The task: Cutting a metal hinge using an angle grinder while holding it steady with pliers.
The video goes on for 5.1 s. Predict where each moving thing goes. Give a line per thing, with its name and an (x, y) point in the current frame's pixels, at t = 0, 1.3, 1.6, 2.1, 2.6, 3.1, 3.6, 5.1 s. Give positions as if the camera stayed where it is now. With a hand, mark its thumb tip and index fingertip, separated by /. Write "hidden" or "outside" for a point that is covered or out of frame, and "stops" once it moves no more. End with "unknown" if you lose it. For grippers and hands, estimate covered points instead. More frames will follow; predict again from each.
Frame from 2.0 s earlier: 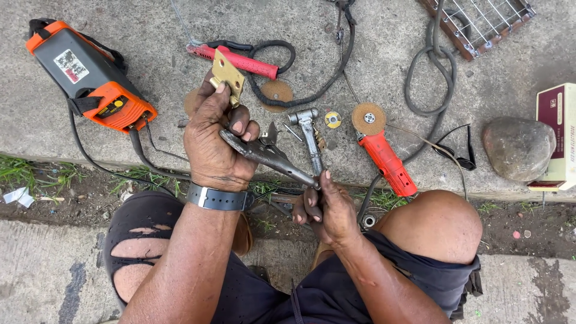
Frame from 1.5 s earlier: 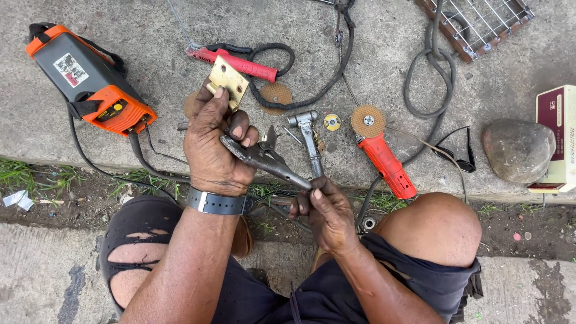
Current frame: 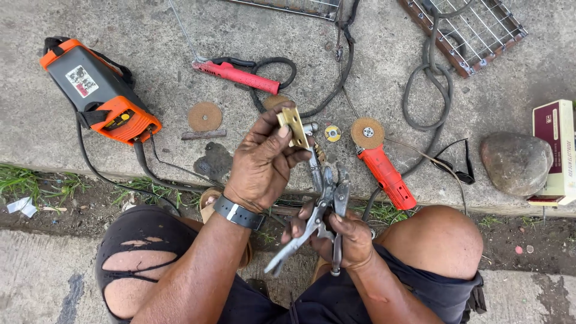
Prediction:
brass metal hinge: (293, 127) (311, 155) (310, 155) (317, 149) (324, 143) (369, 129) (379, 150) (262, 64)
steel locking pliers: (322, 216) (322, 194) (320, 193) (321, 190) (324, 183) (346, 169) (339, 180) (267, 126)
red angle grinder: (383, 171) (383, 171) (383, 171) (383, 171) (383, 171) (383, 171) (383, 171) (413, 116)
left hand: (285, 132)/(287, 107) (291, 156)/(308, 165) (291, 158)/(311, 161) (305, 165)/(307, 152) (305, 157)/(307, 144) (326, 225)/(312, 171) (319, 209)/(314, 179) (300, 163)/(298, 152)
right hand: (333, 217)/(303, 214) (312, 210)/(303, 204) (309, 212)/(302, 209) (309, 198)/(306, 187) (310, 189)/(307, 182) (338, 162)/(327, 171) (321, 188)/(331, 171) (402, 144)/(412, 119)

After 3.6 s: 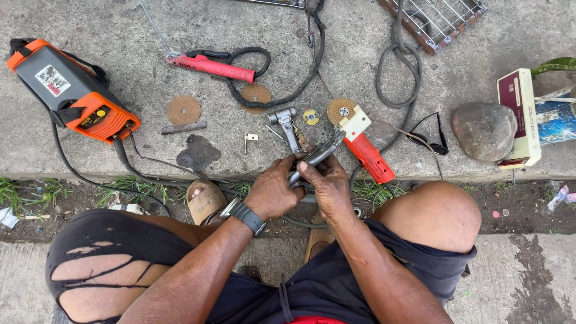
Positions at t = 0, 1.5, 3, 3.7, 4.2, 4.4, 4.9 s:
brass metal hinge: (355, 123) (222, 39) (294, 77) (301, 72) (311, 70) (340, 85) (305, 161)
steel locking pliers: (318, 157) (235, 106) (299, 135) (308, 133) (313, 134) (318, 143) (280, 187)
red angle grinder: (364, 151) (392, 91) (378, 115) (374, 115) (380, 117) (405, 106) (425, 141)
left hand: (300, 188)/(294, 160) (271, 141)/(270, 130) (334, 168)/(329, 163) (347, 173)/(336, 153) (344, 167)/(336, 150) (331, 171)/(322, 157) (279, 191)/(274, 189)
right hand: (299, 167)/(309, 149) (378, 116)/(388, 90) (400, 92)/(374, 92) (396, 92)/(369, 93) (401, 94)/(379, 94) (413, 93)/(406, 90) (403, 143)/(418, 119)

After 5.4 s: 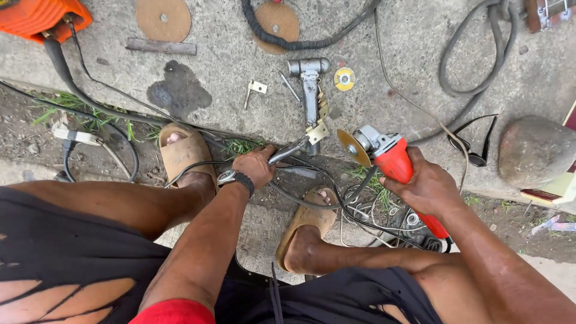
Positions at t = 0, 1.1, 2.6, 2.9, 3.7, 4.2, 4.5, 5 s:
red angle grinder: (399, 168) (376, 166) (369, 156) (368, 151) (389, 161) (374, 153) (371, 151) (370, 148)
right hand: (387, 183)/(405, 159) (365, 180)/(386, 160) (361, 171)/(379, 151) (359, 165)/(378, 146) (380, 175)/(401, 153) (366, 166)/(387, 142) (362, 166)/(384, 142) (362, 164)/(382, 140)

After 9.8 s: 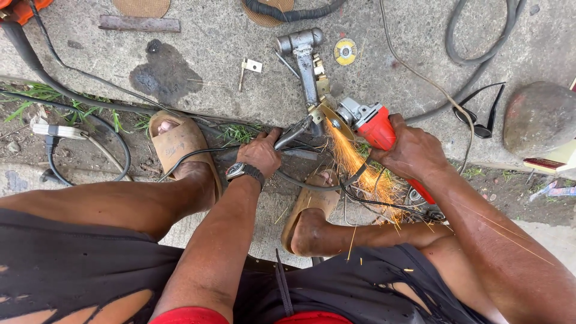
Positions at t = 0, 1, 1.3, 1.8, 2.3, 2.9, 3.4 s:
brass metal hinge: (317, 113) (319, 111) (317, 112) (317, 112) (316, 111) (315, 112) (301, 105)
steel locking pliers: (290, 135) (292, 133) (290, 134) (290, 135) (289, 134) (289, 135) (274, 134)
red angle grinder: (380, 132) (383, 132) (377, 125) (378, 127) (376, 125) (374, 125) (402, 113)
right hand: (373, 152)/(391, 124) (377, 150)/(394, 121) (372, 144)/(390, 116) (371, 147)/(390, 119) (372, 143)/(389, 118) (370, 144)/(387, 118) (386, 125)/(408, 101)

